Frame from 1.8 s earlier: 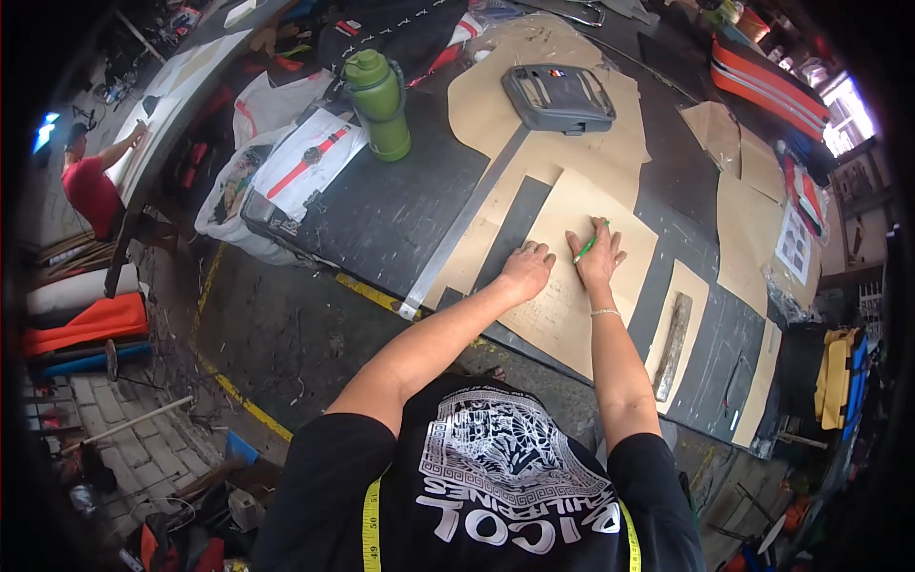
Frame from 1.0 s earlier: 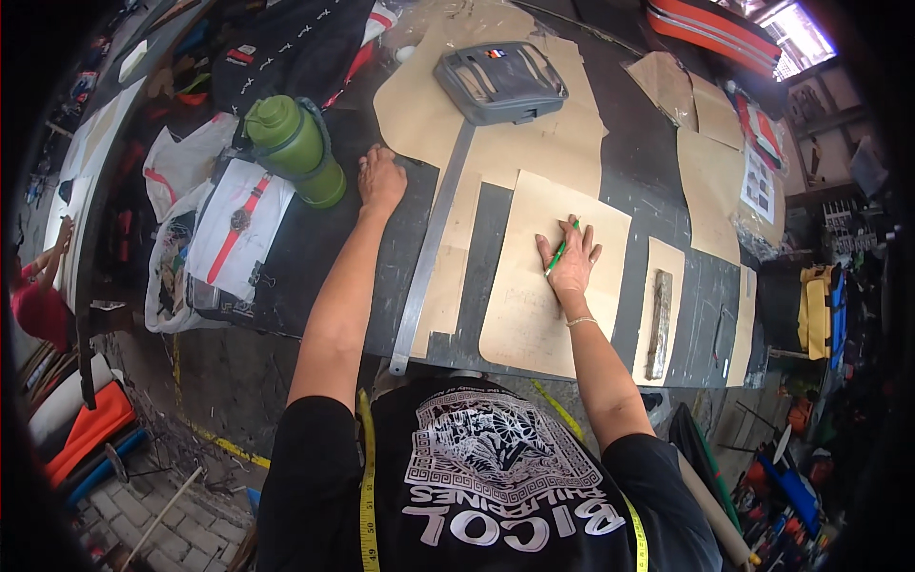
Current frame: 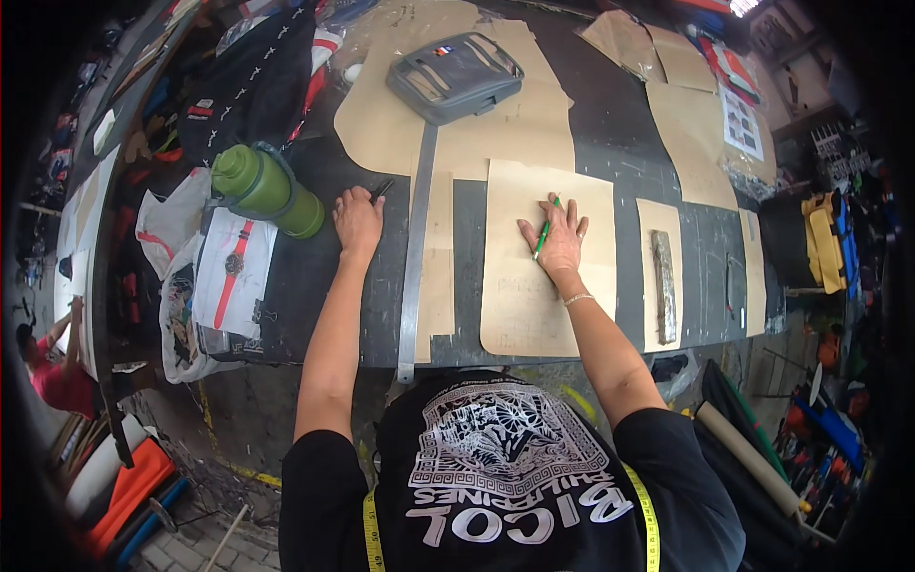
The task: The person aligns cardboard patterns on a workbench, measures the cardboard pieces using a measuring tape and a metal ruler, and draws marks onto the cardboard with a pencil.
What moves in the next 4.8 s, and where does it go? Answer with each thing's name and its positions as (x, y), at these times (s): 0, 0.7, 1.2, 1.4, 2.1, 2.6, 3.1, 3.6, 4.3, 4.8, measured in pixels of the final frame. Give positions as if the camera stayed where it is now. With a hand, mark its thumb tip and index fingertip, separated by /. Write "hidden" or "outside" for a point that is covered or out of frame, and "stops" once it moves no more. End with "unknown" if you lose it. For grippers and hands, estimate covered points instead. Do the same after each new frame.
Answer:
green pencil: (545, 232) (540, 227) (544, 231) (546, 232) (557, 236) (565, 235) (549, 232) (544, 232) stops
left hand: (385, 200)/(370, 196) (444, 206)/(436, 203) (436, 237)/(420, 219) (417, 199)/(402, 196) (378, 162)/(372, 166) (372, 167)/(366, 171) (369, 167)/(355, 174) (363, 164)/(348, 173) (362, 166)/(349, 171) (428, 270)/(407, 246)

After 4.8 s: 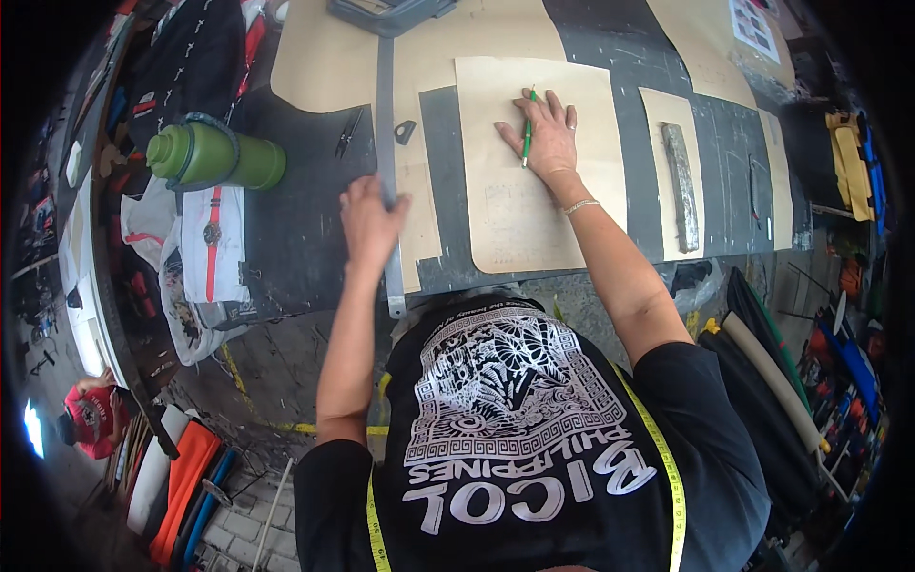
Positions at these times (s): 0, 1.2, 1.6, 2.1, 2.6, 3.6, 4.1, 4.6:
green pencil: (528, 132) (531, 126) (517, 132) (526, 129) (522, 128) (522, 129) (609, 230) (633, 273)
long metal ruler: (386, 170) (418, 167) (406, 168) stops
rounded cardboard pattern with handwriting: (542, 163) (542, 163) (542, 163) (542, 163) (542, 163) (542, 163) (527, 197) (550, 196)
black thread snips: (347, 134) (347, 134) (347, 134) (354, 126) (377, 106) stops
left hand: (407, 193)/(380, 172) (416, 184)/(401, 160) (348, 147)/(339, 132) (354, 139)/(342, 124) (377, 113)/(364, 105) (503, 185)/(486, 150) (491, 183)/(477, 159) (487, 164)/(468, 136)
right hand: (505, 126)/(524, 101) (505, 124)/(525, 98) (499, 130)/(520, 104) (503, 126)/(523, 100) (501, 127)/(521, 102) (502, 125)/(520, 101) (594, 217)/(602, 198) (621, 262)/(604, 245)

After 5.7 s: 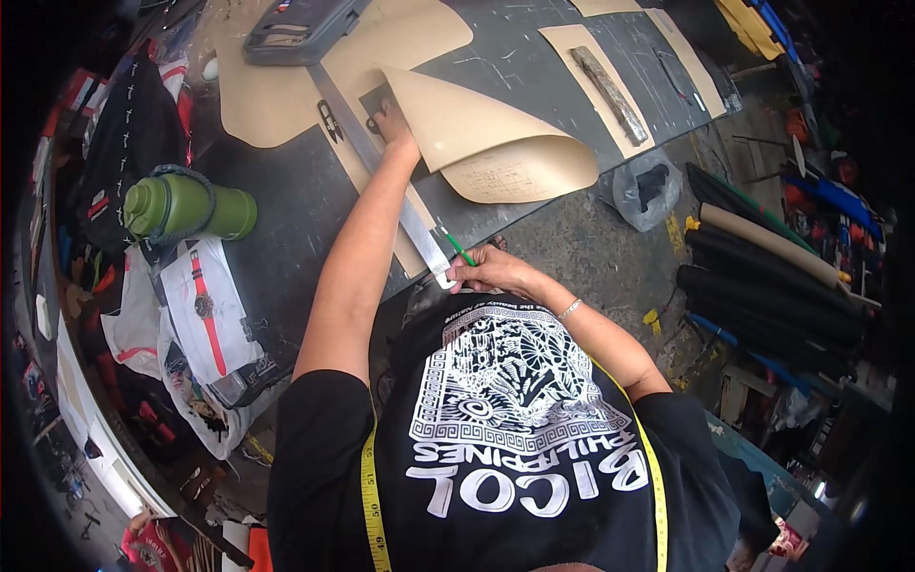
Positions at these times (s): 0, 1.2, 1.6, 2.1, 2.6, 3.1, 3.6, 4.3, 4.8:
green pencil: (457, 247) (618, 359) (647, 358) (597, 261) (550, 234) (547, 213) (529, 195) (520, 202) (519, 202)
long metal ruler: (377, 169) (478, 270) (590, 208) (535, 175) (487, 142) (475, 157) stops
rounded cardboard pattern with handwriting: (489, 140) (493, 127) (493, 124) (495, 127) (523, 121) stops
left hand: (430, 110)/(420, 101) (435, 84)/(442, 77) (423, 107)/(435, 85) (428, 136)/(410, 112) (450, 150)/(438, 123) (445, 108)/(434, 80) (455, 108)/(445, 82) stops
right hand: (454, 273)/(455, 278) (605, 350)/(614, 372) (641, 352)/(634, 373) (591, 259)/(583, 276) (542, 234)/(536, 243) (519, 227)/(537, 236) (521, 188)/(519, 178) (505, 206)/(508, 190) (507, 206)/(508, 192)

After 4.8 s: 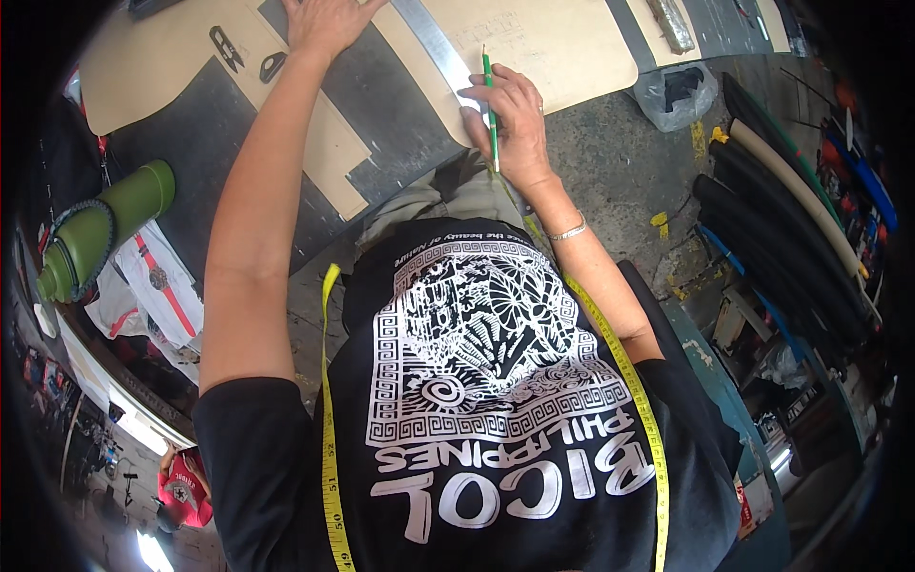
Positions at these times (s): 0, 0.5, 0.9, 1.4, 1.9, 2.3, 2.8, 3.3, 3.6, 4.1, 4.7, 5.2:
green pencil: (490, 107) (490, 109) (489, 109) (487, 112) (458, 100) (447, 89) (431, 60) (518, 158) (600, 159) (648, 133) (668, 210) (724, 155)
long metal ruler: (439, 50) (434, 43) (413, 15) (409, 9) (409, 5) (413, 10) (419, 18) (426, 28) (501, 22) (546, 4) stops
yellow measuring tape: (642, 405) (642, 405) (642, 405) (642, 405) (642, 405) (642, 405) (642, 405) (642, 405) (642, 405) (642, 405) (728, 332) (785, 296)
right hand: (474, 112)/(474, 94) (475, 114)/(473, 95) (477, 115)/(472, 91) (472, 101)/(463, 76) (449, 95)/(458, 83) (439, 85)/(449, 76) (427, 55)/(440, 49) (506, 170)/(518, 153) (591, 171)/(595, 155) (638, 133)/(644, 116) (667, 219)/(671, 243) (700, 180)/(687, 167)

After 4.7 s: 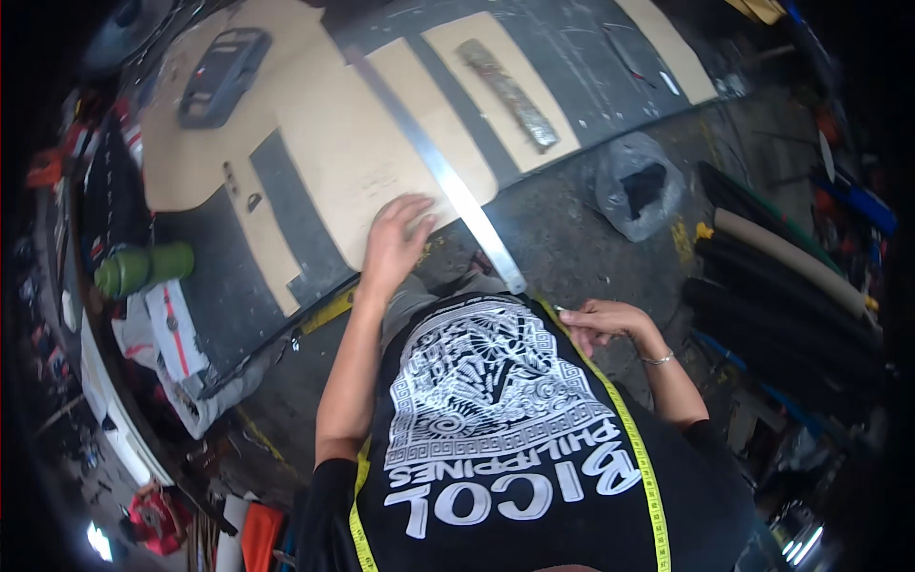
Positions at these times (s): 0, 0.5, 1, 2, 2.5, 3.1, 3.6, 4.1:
green pencil: (572, 313) (582, 237) (626, 239) (403, 176) (397, 174) (406, 164) (397, 167) (396, 168)
yellow measuring tape: (629, 426) (608, 361) (452, 212) (379, 225) (396, 218) (404, 228) (347, 186) (345, 184)
left hand: (441, 220)/(438, 203) (541, 215)/(569, 238) (311, 237)/(327, 250) (359, 197)/(362, 193) (346, 200)/(345, 198) (348, 202)/(345, 204) (341, 205)/(336, 207) (344, 209)/(337, 205)
right hand: (565, 321)/(584, 346) (556, 269)/(541, 261) (626, 216)/(615, 210) (380, 188)/(385, 182) (389, 190)/(389, 173) (387, 173)/(397, 161) stops

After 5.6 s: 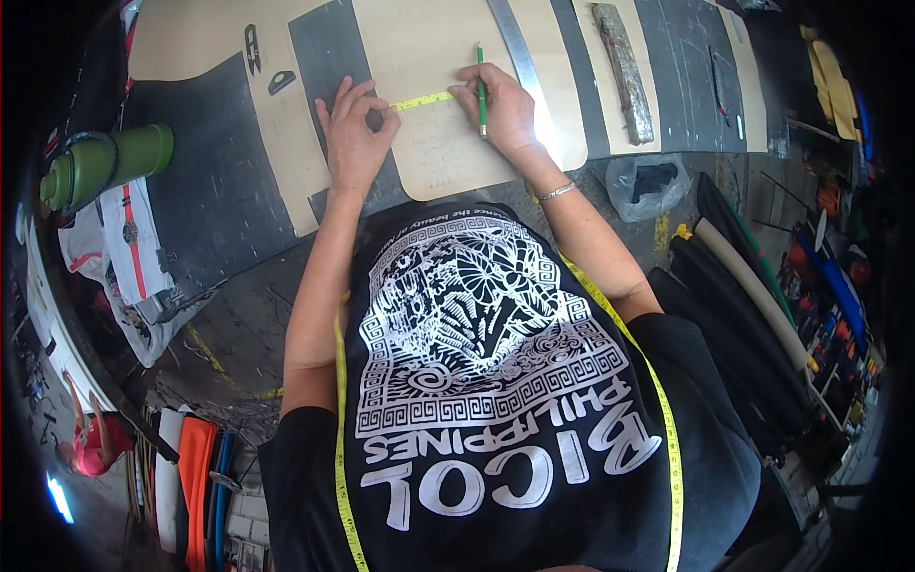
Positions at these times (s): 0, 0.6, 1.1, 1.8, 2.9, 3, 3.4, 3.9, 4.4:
green pencil: (482, 92) (513, 68) (497, 85) (491, 84) (438, 73) (449, 70) (442, 64) (451, 62) (452, 60)
yellow measuring tape: (423, 100) (448, 86) (435, 98) (431, 99) (403, 103) stops
right hand: (460, 91)/(472, 79) (496, 62)/(498, 51) (479, 89)/(486, 70) (478, 92)/(483, 76) (426, 75)/(417, 84) (432, 72)/(422, 86) (436, 62)/(415, 78) (443, 61)/(426, 76) (428, 76)/(427, 73)

